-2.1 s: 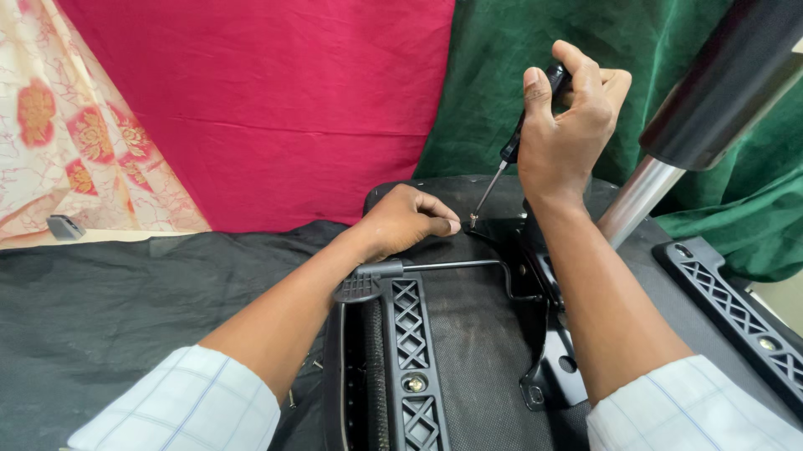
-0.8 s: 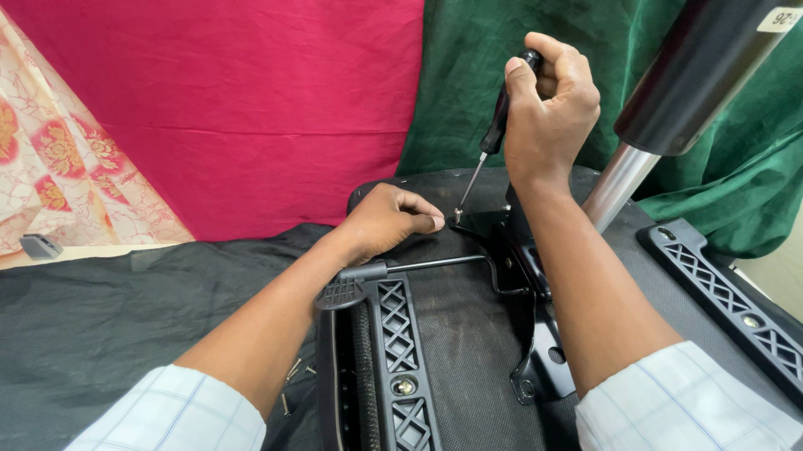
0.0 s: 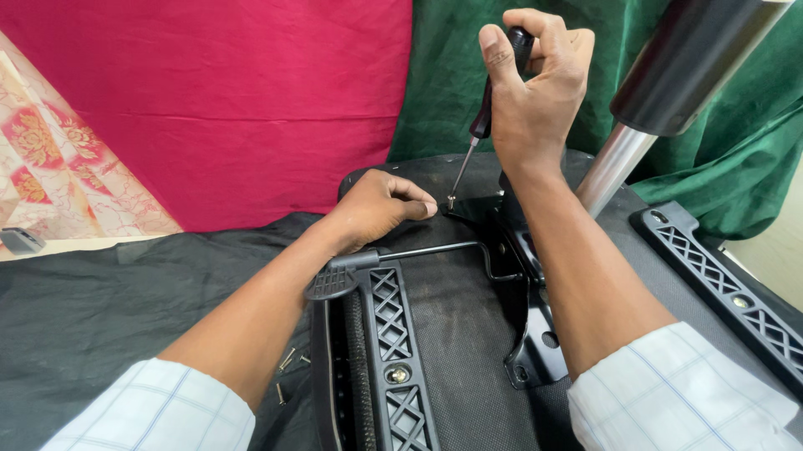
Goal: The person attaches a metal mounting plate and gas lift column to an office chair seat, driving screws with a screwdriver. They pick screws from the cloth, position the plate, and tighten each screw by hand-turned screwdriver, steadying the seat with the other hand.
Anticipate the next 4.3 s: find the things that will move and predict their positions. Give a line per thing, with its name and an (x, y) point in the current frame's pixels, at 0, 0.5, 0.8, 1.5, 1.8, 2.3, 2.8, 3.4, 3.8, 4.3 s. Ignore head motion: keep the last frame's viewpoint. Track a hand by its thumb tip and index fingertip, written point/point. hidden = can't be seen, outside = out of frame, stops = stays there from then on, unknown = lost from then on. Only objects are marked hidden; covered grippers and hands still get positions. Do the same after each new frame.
black-handled screwdriver: (486, 113) (491, 113) (485, 111) (485, 104) (485, 104) (484, 105) (482, 106) (485, 105) (483, 108) (508, 112)
left hand: (430, 211)/(432, 210) (431, 211)/(433, 209) (428, 210)/(430, 209) (425, 207)/(428, 207) (425, 207)/(428, 206) (423, 207)/(427, 205) (422, 206)/(426, 204) (435, 225)/(447, 190) (453, 205)/(463, 193) (455, 211)/(455, 198)
right hand: (486, 30)/(510, 18) (520, 55)/(521, 33) (498, 32)/(516, 10) (511, 34)/outside (489, 36)/(511, 11) (488, 34)/(510, 12) (480, 41)/(510, 20) (493, 38)/(513, 4) (489, 51)/(516, 3) (480, 112)/(537, 60)

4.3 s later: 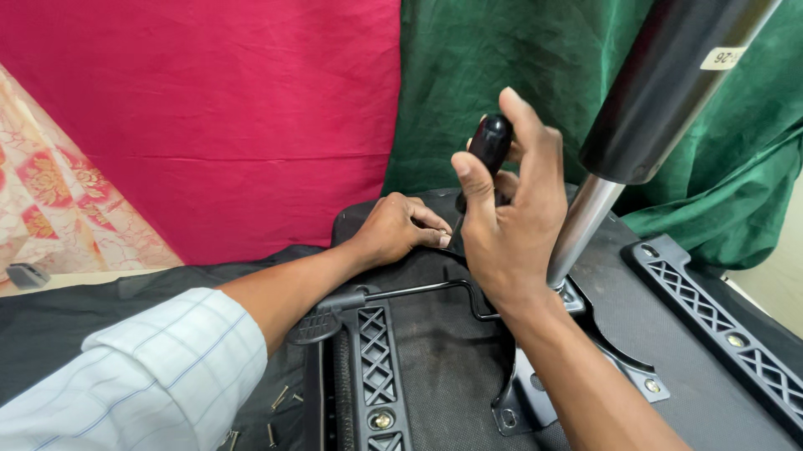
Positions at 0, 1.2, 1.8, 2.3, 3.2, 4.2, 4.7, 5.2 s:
black-handled screwdriver: (482, 159) (499, 185) (499, 182) (468, 185) (467, 154) (464, 158) (463, 157) (455, 151)
left hand: (446, 244)/(447, 230) (451, 241)/(428, 237) (445, 239)/(455, 232) (449, 241)/(433, 234) (433, 247)/(443, 226) stops
right hand: (456, 160)/(506, 112) (476, 172)/(492, 173) (475, 167)/(489, 171) (442, 180)/(473, 178) (454, 140)/(498, 64) (453, 142)/(499, 69) (460, 101)/(487, 56) (443, 93)/(473, 65)

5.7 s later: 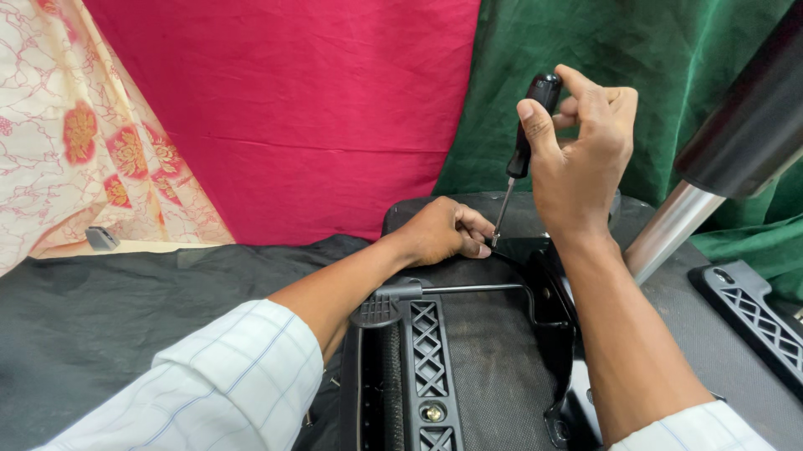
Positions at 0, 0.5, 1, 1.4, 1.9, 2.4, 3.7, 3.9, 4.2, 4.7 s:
black-handled screwdriver: (522, 153) (530, 223) (536, 233) (534, 213) (521, 171) (530, 154) (527, 153) (528, 153) (534, 156) (533, 160)
left hand: (484, 255)/(494, 237) (523, 211)/(517, 234) (513, 245)/(497, 241) (522, 234)/(499, 236) (503, 200)/(497, 219) (491, 200)/(500, 204) (491, 242)/(503, 230) (485, 243)/(500, 225) (483, 244)/(499, 226) (493, 244)/(501, 241)
right hand: (526, 108)/(559, 78) (545, 123)/(571, 105) (541, 131)/(558, 122) (547, 129)/(569, 115) (522, 130)/(577, 124) (542, 121)/(581, 86) (523, 113)/(561, 65) (507, 114)/(556, 65) (533, 88)/(565, 59) (525, 92)/(559, 65)

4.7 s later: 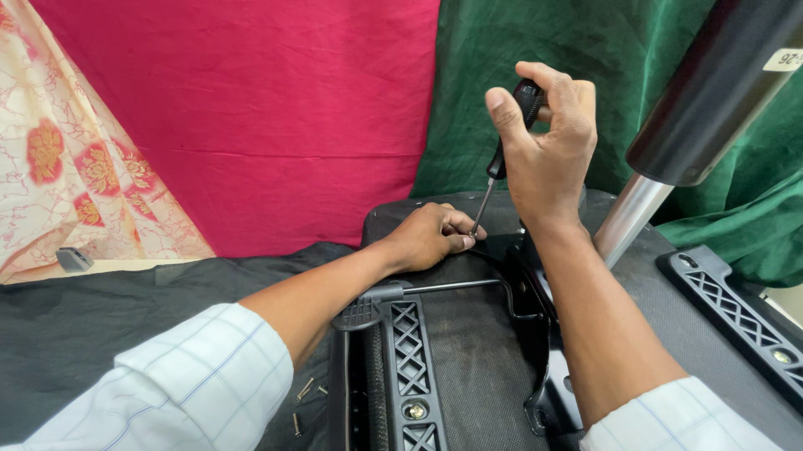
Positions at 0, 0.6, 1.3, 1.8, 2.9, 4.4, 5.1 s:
black-handled screwdriver: (501, 158) (505, 152) (502, 153) (498, 165) (649, 245) outside outside
silver screw: (473, 238) (470, 233) (340, 308) (266, 350) hidden hidden hidden
left hand: (471, 241)/(479, 238) (473, 240)/(470, 238) (390, 217)/(391, 217) (264, 344)/(255, 343) (363, 252)/(356, 246) (716, 389)/(714, 382) (700, 394)/(697, 376)
right hand: (489, 91)/(519, 65) (498, 102)/(532, 65) (523, 95)/(561, 74) (502, 111)/(545, 93) (681, 217)/(730, 168) outside outside

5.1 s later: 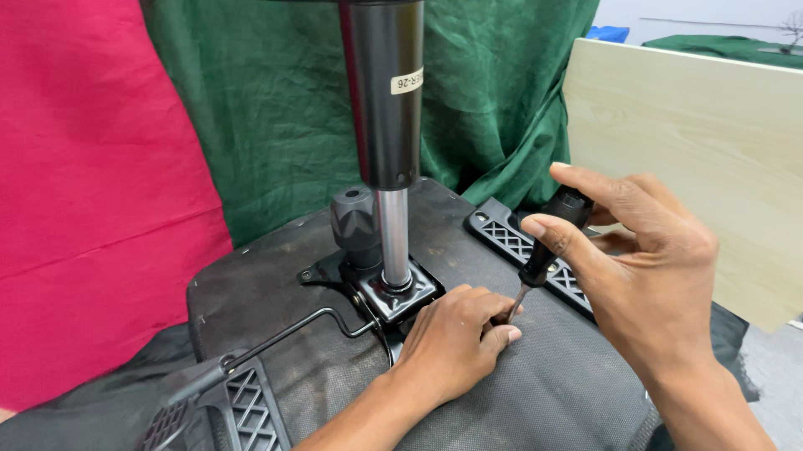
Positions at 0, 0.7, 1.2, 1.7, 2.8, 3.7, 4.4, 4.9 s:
black-handled screwdriver: (545, 254) (523, 261) (537, 255) (539, 260) (534, 260) (543, 260) (532, 263) (540, 260)
left hand: (516, 334)/(513, 318) (518, 338)/(502, 324) (527, 355)/(511, 319) (519, 334)/(510, 325) (502, 329)/(516, 299) (493, 323)/(518, 299) (503, 328)/(515, 303) (519, 340)/(517, 302)
right hand: (534, 227)/(559, 173) (503, 234)/(522, 178) (536, 216)/(549, 164) (563, 220)/(558, 178) (518, 222)/(539, 177) (530, 215)/(557, 163) (530, 215)/(556, 173) (538, 218)/(570, 174)

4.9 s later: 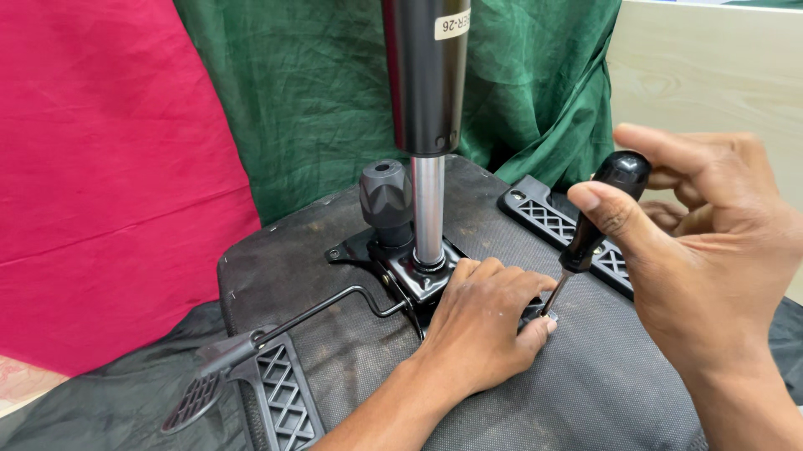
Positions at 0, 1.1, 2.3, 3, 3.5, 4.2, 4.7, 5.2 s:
black-handled screwdriver: (586, 241) (581, 241) (588, 231) (590, 242) (583, 234) (585, 238) (588, 236) (601, 235)
left hand: (553, 329)/(550, 288) (555, 336)/(550, 289) (557, 342)/(541, 306) (549, 360)/(545, 309) (545, 358)/(544, 306) (553, 353)/(545, 309) (557, 346)/(542, 314) (557, 342)/(540, 316)
right hand: (585, 193)/(625, 143) (578, 201)/(610, 135) (592, 177)/(612, 133) (590, 180)/(618, 137) (599, 163)/(610, 121) (587, 191)/(610, 131) (588, 173)/(612, 122) (613, 173)/(641, 122)

